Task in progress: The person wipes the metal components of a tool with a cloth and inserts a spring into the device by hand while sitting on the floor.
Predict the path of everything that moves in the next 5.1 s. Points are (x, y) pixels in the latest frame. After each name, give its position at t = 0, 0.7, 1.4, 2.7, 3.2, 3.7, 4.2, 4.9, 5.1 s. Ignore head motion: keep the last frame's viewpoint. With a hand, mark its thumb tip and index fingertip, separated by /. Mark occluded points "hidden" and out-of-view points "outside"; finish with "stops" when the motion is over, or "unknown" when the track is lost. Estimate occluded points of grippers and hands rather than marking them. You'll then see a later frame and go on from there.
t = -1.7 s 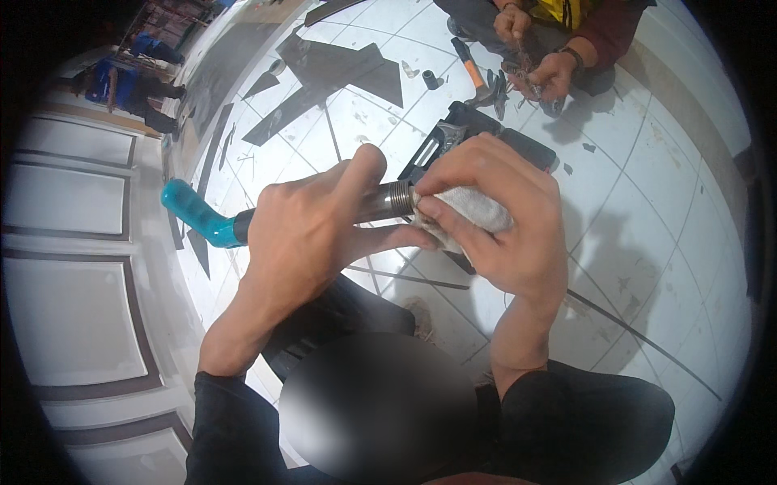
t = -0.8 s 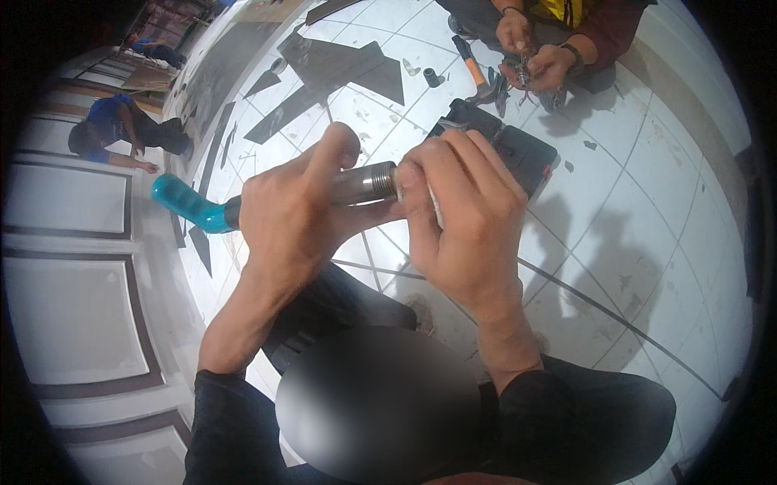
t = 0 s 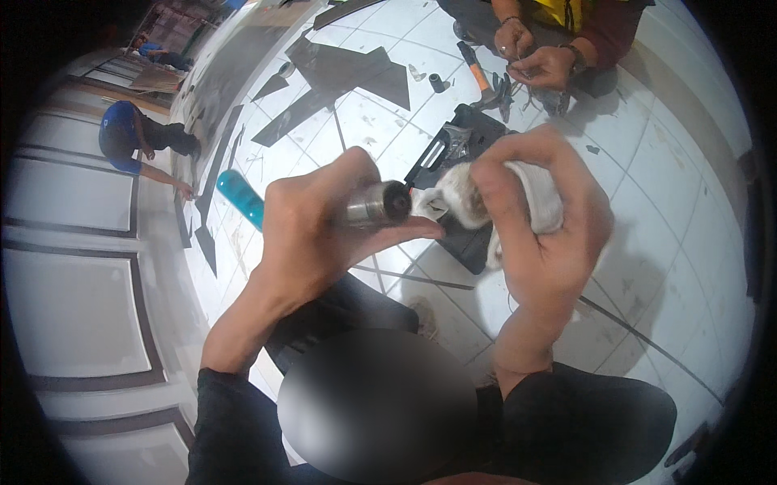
teal-handled tool with steel barrel: (310, 209) (305, 209) (306, 202) (329, 226) (347, 225) (357, 219) (329, 202) (381, 223) (398, 229)
dirty white cloth glove: (498, 200) (446, 230) (454, 196) (424, 167) (459, 194) (462, 199) (426, 172) (456, 200) (486, 207)
left hand: (415, 232)/(371, 195) (376, 206)/(352, 177) (397, 204)/(359, 167) (411, 287)/(382, 210) (392, 335)/(359, 206) (430, 262)/(405, 167) (385, 197)/(381, 164) (438, 302)/(418, 172) (451, 270)/(446, 173)
right hand: (480, 164)/(494, 156) (422, 203)/(424, 185) (467, 167)/(451, 134) (425, 262)/(395, 236) (481, 198)/(458, 173) (442, 190)/(464, 149) (453, 170)/(458, 129) (434, 256)/(415, 160) (415, 255)/(412, 185)

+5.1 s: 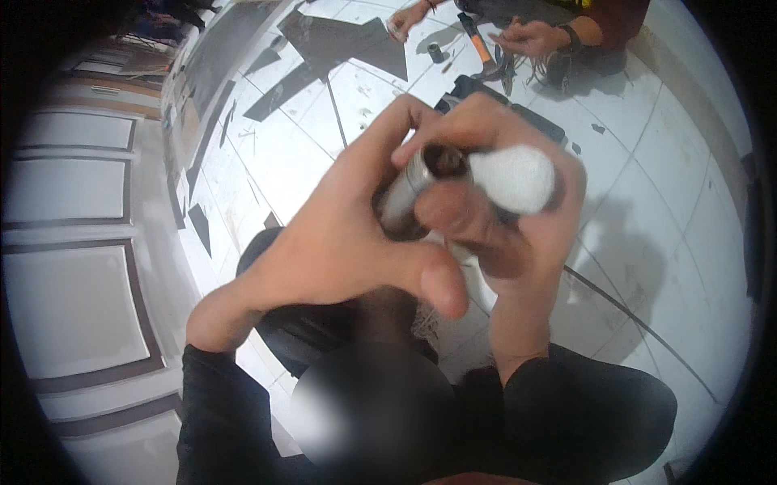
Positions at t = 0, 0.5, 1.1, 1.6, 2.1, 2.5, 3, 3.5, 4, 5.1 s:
teal-handled tool with steel barrel: (401, 206) (434, 183) (422, 178) (394, 178) (387, 183) (365, 199) (340, 203) (332, 206) (364, 190) (361, 217)
dirty white cloth glove: (507, 184) (521, 200) (506, 195) (491, 202) (489, 212) (517, 253) (454, 262) (439, 262) (475, 190) (445, 181)
left hand: (461, 256)/(456, 143) (464, 258)/(450, 172) (474, 233)/(429, 170) (406, 204)/(389, 166) (397, 210)/(397, 160) (399, 210)/(392, 147) (399, 227)/(359, 129) (393, 225)/(369, 141) (400, 215)/(411, 122) (335, 133)/(396, 202)
right hand: (424, 242)/(417, 155) (568, 141)/(531, 101) (560, 121)/(500, 99) (535, 136)/(497, 93) (536, 192)/(493, 109) (391, 289)/(429, 164) (321, 265)/(348, 170) (307, 270)/(330, 174) (376, 190)/(404, 145) (358, 199)/(381, 170)

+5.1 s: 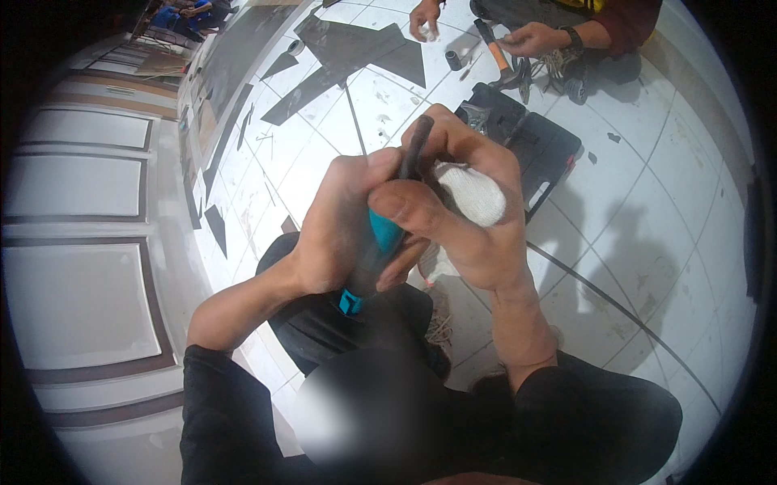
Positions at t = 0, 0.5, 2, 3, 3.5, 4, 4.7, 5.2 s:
teal-handled tool with steel barrel: (385, 230) (399, 222) (408, 230) (402, 233) (406, 230) (413, 221) (442, 183) (445, 172)
dirty white cloth glove: (467, 198) (517, 187) (502, 177) (484, 204) (501, 177) (521, 181) (532, 195) (544, 171)
left hand: (359, 146)/(417, 215) (405, 132)/(416, 227) (407, 163)/(443, 202) (400, 146)/(438, 220) (362, 119)/(423, 236) (330, 113)/(445, 226) (475, 244)/(448, 193) (469, 219)/(436, 197)
right hand: (384, 214)/(405, 185) (612, 144)/(487, 103) (502, 100)/(501, 90) (477, 156)/(462, 103) (522, 108)/(507, 70) (526, 124)/(505, 87) (572, 109)/(526, 92) (491, 122)/(530, 126)

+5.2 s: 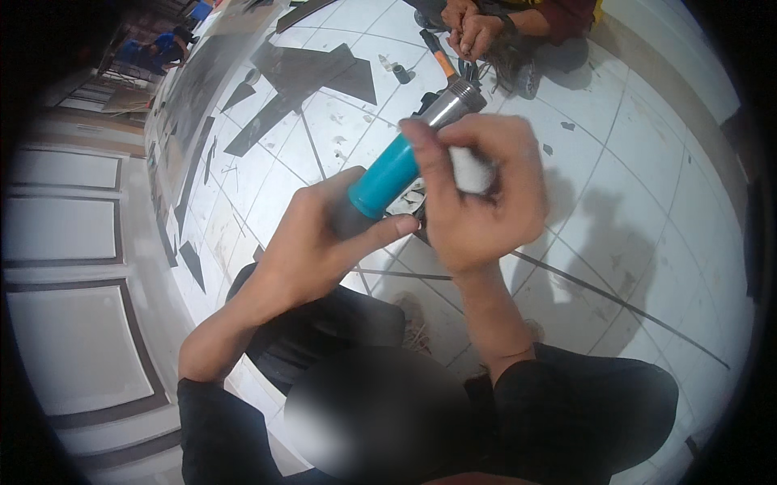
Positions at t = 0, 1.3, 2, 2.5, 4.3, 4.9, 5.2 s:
teal-handled tool with steel barrel: (376, 188) (351, 194) (332, 204) (346, 221) (336, 154) stops
dirty white cloth glove: (467, 172) (317, 189) (302, 182) (284, 206) (421, 209) (441, 187) (435, 192)
left hand: (410, 229)/(379, 212) (362, 188)/(359, 166) (363, 185)/(350, 168) (380, 209)/(378, 185) (365, 166)/(353, 147) (363, 167)/(347, 155) (360, 173)/(343, 160)
right hand: (409, 135)/(447, 132) (355, 231)/(339, 162) (336, 285)/(341, 201) (324, 259)/(307, 222) (387, 146)/(382, 128) (412, 127)/(405, 115) (405, 146)/(393, 127)

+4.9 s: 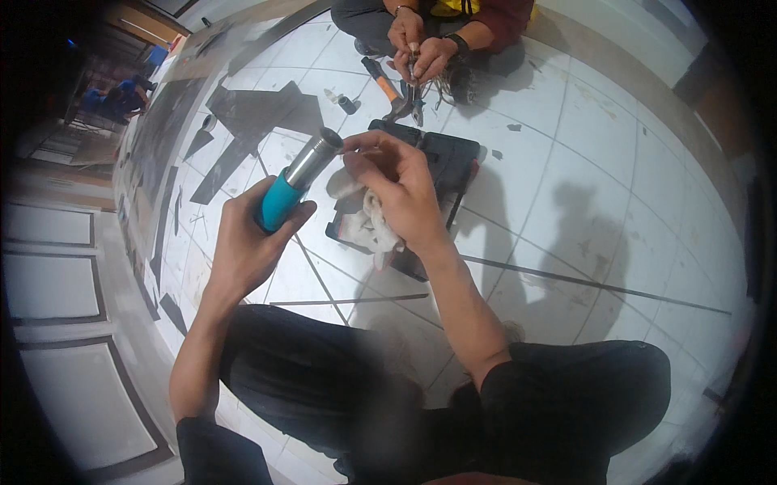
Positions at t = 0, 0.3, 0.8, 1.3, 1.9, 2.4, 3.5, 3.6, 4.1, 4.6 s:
teal-handled tool with steel barrel: (280, 201) (282, 202) (286, 200) (289, 204) (285, 195) (298, 221) (299, 230) (294, 234) (305, 236) (340, 229)
dirty white cloth glove: (374, 218) (369, 224) (397, 186) (385, 200) (368, 220) (428, 229) (427, 217) stops
spring-like brass wire brush: hidden hidden (398, 96) (399, 96) (342, 107) (395, 171) hidden hidden hidden (363, 143)
small clear oil bottle: (331, 96) (331, 96) (331, 96) (331, 96) (331, 96) (331, 96) (331, 96) (336, 96) (304, 145) (372, 182)
left hand: (309, 208)/(294, 198) (308, 213)/(292, 203) (311, 211)/(295, 201) (317, 214)/(299, 203) (318, 206)/(307, 198) (327, 230)/(309, 232) (315, 228)/(312, 232) (310, 235)/(307, 239) (317, 242)/(322, 233) (354, 239)/(359, 235)
right hand: (348, 164)/(341, 153) (344, 182)/(331, 166) (385, 133)/(393, 120) (408, 109)/(409, 97) (355, 133)/(337, 136) (406, 191)/(403, 192) (329, 98)/(333, 81) (332, 94)/(334, 83) (308, 136)/(310, 135) (370, 190)/(369, 176)

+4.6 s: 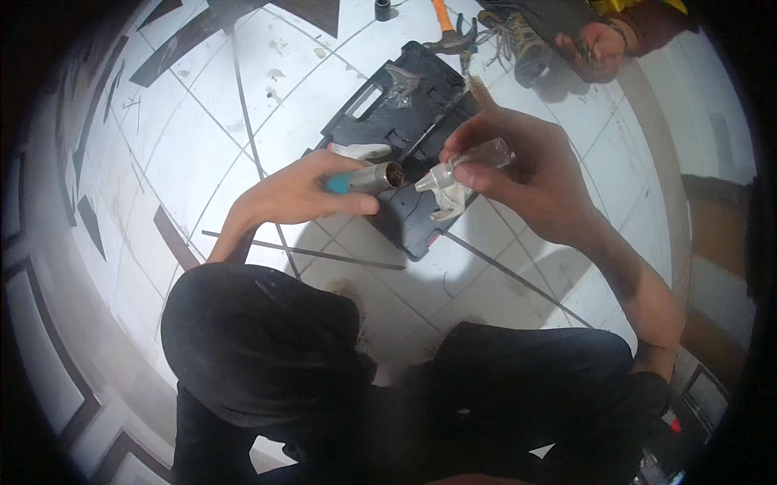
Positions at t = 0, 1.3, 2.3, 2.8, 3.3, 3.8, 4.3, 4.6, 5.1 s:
teal-handled tool with steel barrel: (347, 182) (357, 195) (372, 204) (359, 210) (282, 211) (329, 297) (349, 331) (353, 336) (369, 345)
spring-like brass wire brush: (482, 99) (597, 148) (516, 161) (528, 158) (556, 243) (569, 359) (557, 352) (570, 364) (585, 390)
small clear oil bottle: (467, 164) (586, 452) (551, 202) (565, 222) stops
left hand: (373, 209)/(367, 193) (390, 241)/(373, 206) (395, 247)/(392, 223) (386, 251)/(380, 216) (352, 291)/(319, 215) (386, 381)/(341, 299) (403, 418)/(401, 315) (408, 420)/(396, 318) (434, 425)/(407, 318)
right hand: (462, 175)/(453, 144) (512, 203)/(495, 145) (516, 186)/(521, 171) (526, 173)/(538, 156) (605, 255)/(597, 241) (632, 327)/(624, 352) (591, 344)/(599, 364) (604, 351)/(609, 374) (638, 354)/(634, 381)

